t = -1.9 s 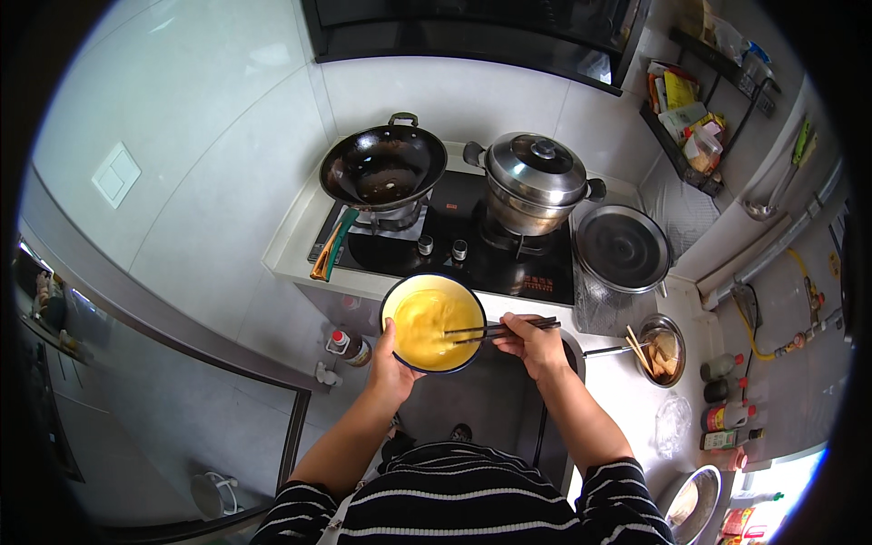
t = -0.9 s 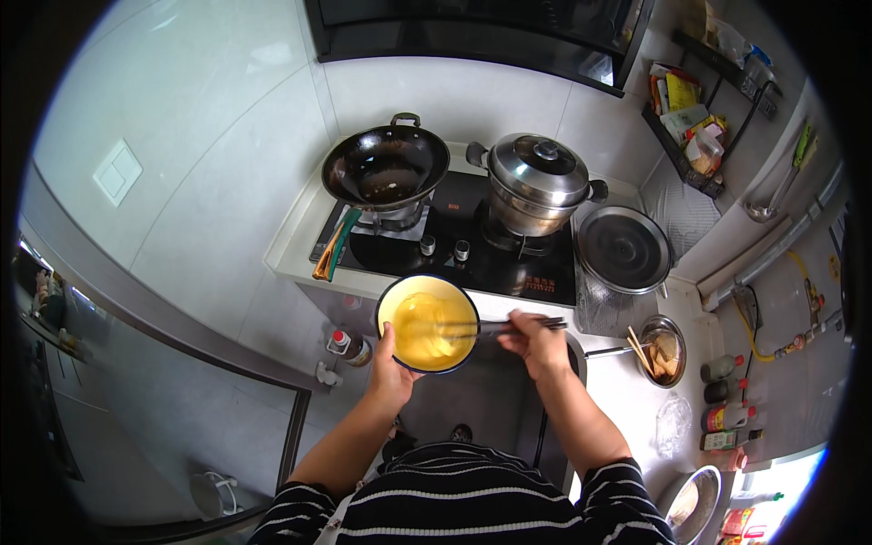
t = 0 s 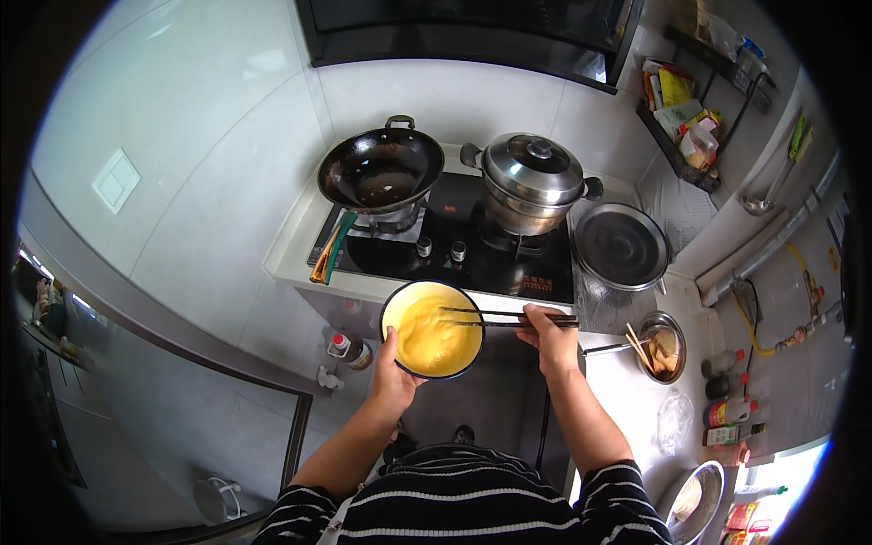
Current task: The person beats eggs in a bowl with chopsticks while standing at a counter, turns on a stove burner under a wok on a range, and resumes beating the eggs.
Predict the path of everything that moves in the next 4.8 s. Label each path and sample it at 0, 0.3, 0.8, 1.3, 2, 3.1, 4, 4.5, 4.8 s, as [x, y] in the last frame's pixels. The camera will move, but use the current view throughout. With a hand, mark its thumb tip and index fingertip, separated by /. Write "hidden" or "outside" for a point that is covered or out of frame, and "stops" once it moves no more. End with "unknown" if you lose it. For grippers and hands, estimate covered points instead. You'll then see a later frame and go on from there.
enamel bowl with dark rim: [432, 330] [437, 336] [445, 344] [439, 337] [427, 332] [417, 325] [417, 324] [415, 328] [413, 330]
pair of dark chopsticks: [507, 319] [508, 329] [465, 371] [504, 371] [493, 332] [480, 302] [490, 327] [483, 329] [478, 332]
right hand: [531, 306]/[528, 310] [529, 318]/[527, 323] [467, 395]/[468, 385] [504, 374]/[505, 368] [507, 310]/[502, 323] [508, 284]/[505, 289] [499, 311]/[495, 314] [493, 310]/[488, 315] [480, 319]/[477, 322]

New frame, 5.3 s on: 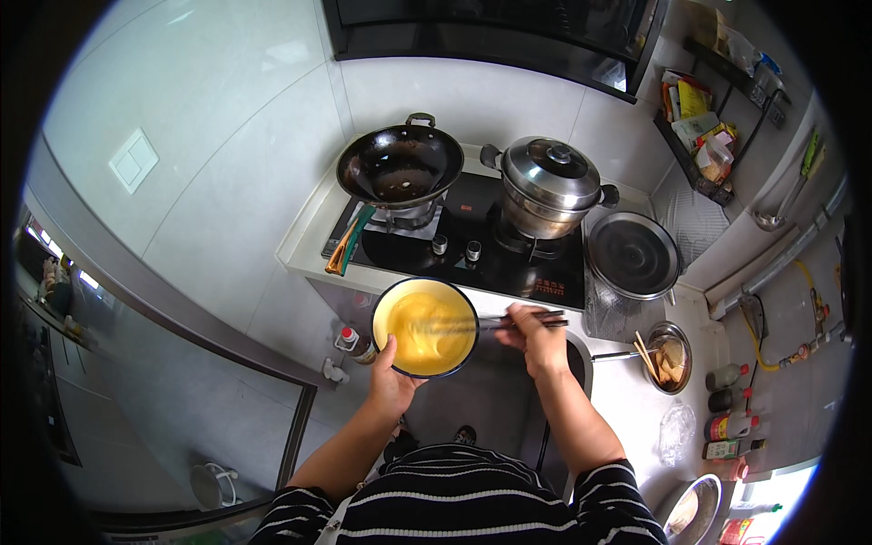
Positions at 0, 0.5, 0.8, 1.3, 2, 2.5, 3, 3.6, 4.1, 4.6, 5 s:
enamel bowl with dark rim: [425, 327] [434, 330] [439, 336] [447, 330] [450, 334] [450, 334] [454, 334] [452, 332] [449, 329] [428, 314] [385, 315]
pair of dark chopsticks: [496, 322] [503, 327] [498, 340] [525, 326] [517, 335] [512, 341] [522, 328] [514, 341] [497, 348] [417, 349] [371, 361]
left hand: [389, 333]/[414, 327] [397, 337]/[421, 330] [403, 337]/[428, 332] [410, 333]/[433, 330] [412, 336]/[436, 333] [411, 335]/[435, 331] [416, 333]/[441, 329] [415, 332]/[439, 329] [415, 333]/[438, 328] [419, 347]/[422, 337] [376, 341]/[385, 327]
right hand: [514, 308]/[511, 312] [515, 320]/[511, 324] [514, 324]/[510, 328] [544, 318]/[540, 319] [530, 325]/[527, 327] [523, 328]/[520, 330] [542, 317]/[538, 318] [531, 325]/[526, 327] [496, 346]/[497, 342] [432, 378]/[412, 363] [447, 254]/[454, 245]

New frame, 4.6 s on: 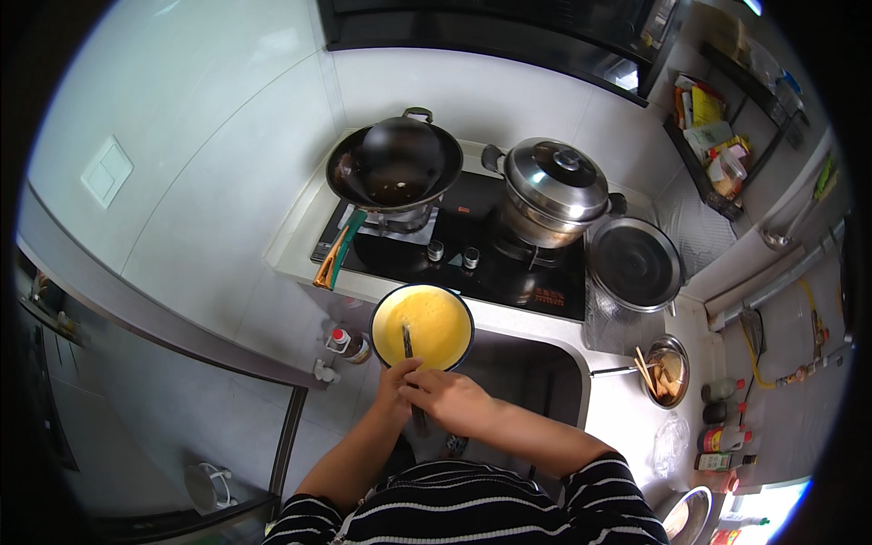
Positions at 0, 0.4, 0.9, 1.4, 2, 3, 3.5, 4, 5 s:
enamel bowl with dark rim: [422, 330] [378, 330] [385, 330] [437, 317] [485, 351] [505, 433] [558, 464] [576, 483] [573, 484]
pair of dark chopsticks: [411, 371] [363, 378] [361, 374] [415, 363] [550, 348] [556, 465] [591, 514] [602, 522] [587, 526]
left hand: [413, 365]/[416, 354] [368, 359]/[377, 342] [369, 360]/[379, 343] [417, 344]/[433, 344] [435, 343]/[466, 340] [473, 404]/[495, 409] [537, 446]/[547, 447] [563, 464]/[570, 466] [560, 466]/[566, 466]
right hand: [427, 404]/[407, 390] [442, 261]/[450, 251] [440, 244]/[455, 262] [428, 412]/[406, 381] [555, 338]/[553, 339] [574, 470]/[569, 466] [604, 511]/[599, 507] [616, 523]/[609, 520] [598, 522]/[592, 520]

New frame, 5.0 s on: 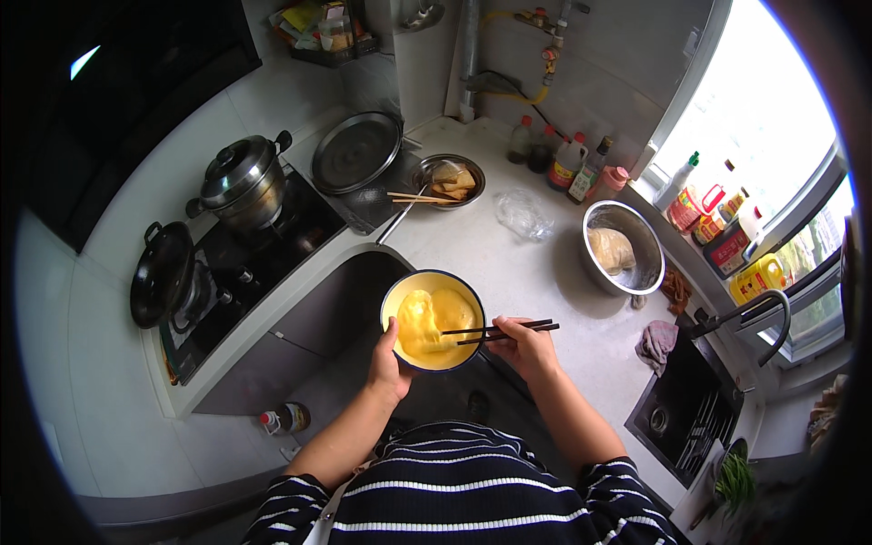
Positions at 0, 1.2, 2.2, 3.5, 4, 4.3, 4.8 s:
enamel bowl with dark rim: [432, 319] [424, 322] [411, 320] [428, 325] [434, 329] [431, 331] [427, 334]
pair of dark chopsticks: [500, 331] [498, 316] [482, 325] [488, 319] [484, 314] [481, 318] [489, 314]
left hand: [391, 317]/[414, 314] [382, 326]/[405, 318] [370, 326]/[394, 321] [381, 323]/[412, 316] [386, 328]/[415, 321] [384, 331]/[412, 323] [378, 335]/[407, 326]
right hand: [502, 319]/[498, 323] [504, 307]/[500, 310] [486, 310]/[482, 314] [494, 290]/[492, 299] [485, 300]/[485, 303] [489, 300]/[489, 303] [492, 296]/[491, 299]

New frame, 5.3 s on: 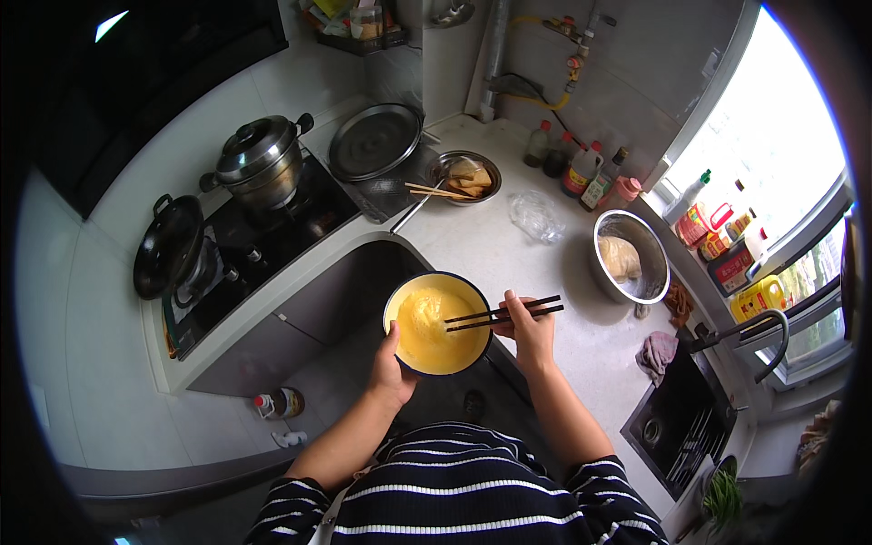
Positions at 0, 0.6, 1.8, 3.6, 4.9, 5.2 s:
enamel bowl with dark rim: [437, 323] [440, 321] [444, 309] [437, 306] [455, 312] [450, 309]
pair of dark chopsticks: [503, 313] [527, 292] [491, 296] [529, 265] [525, 276] [551, 291]
left hand: [392, 322]/[417, 317] [391, 320]/[420, 315] [396, 303]/[425, 301] [383, 300]/[418, 295] [405, 303]/[436, 301] [398, 301]/[432, 298]
right hand: [511, 293]/[505, 305] [546, 265]/[540, 273] [513, 266]/[510, 281] [543, 233]/[538, 244] [566, 249]/[554, 265] [560, 264]/[553, 268]

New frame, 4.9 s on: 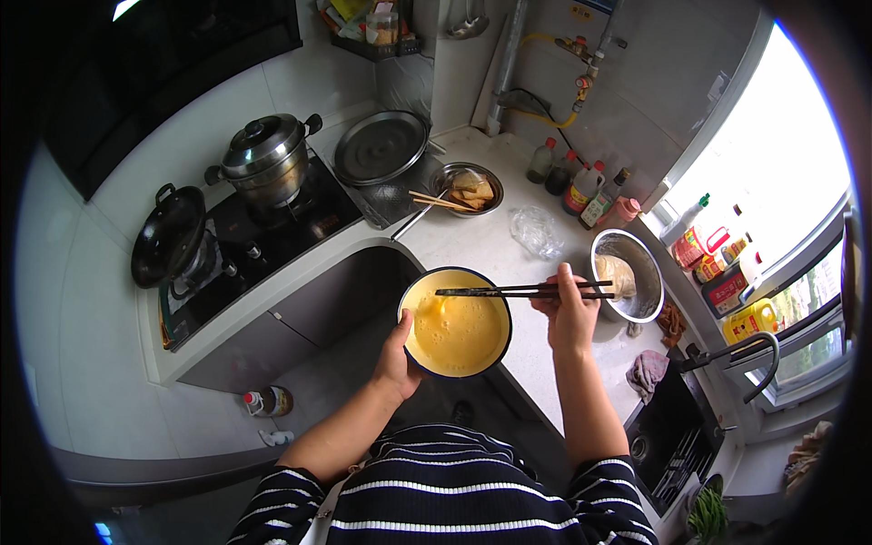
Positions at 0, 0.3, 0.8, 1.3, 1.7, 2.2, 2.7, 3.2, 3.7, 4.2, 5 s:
enamel bowl with dark rim: [454, 322] [449, 318] [450, 322] [449, 321] [444, 315] [436, 319] [451, 324] [456, 325] [451, 322] [449, 325] [441, 321]
pair of dark chopsticks: [525, 290] [549, 306] [534, 290] [513, 297] [534, 297] [522, 282] [498, 311] [526, 316] [538, 293] [504, 313] [527, 288]
left hand: [405, 310]/[435, 310] [399, 307]/[431, 307] [400, 310]/[430, 310] [399, 308]/[430, 308] [393, 306]/[424, 305] [386, 309]/[417, 307] [402, 311]/[431, 312] [408, 311]/[437, 312] [404, 309]/[433, 310] [399, 312]/[428, 313] [392, 310]/[421, 310]
right hand: [566, 266]/[553, 281] [559, 280]/[552, 284] [566, 263]/[554, 273] [550, 274]/[538, 287] [548, 271]/[540, 279] [554, 257]/[543, 268] [527, 286]/[519, 297] [536, 293]/[529, 305] [553, 265]/[548, 275] [537, 275]/[530, 295] [545, 265]/[539, 270]

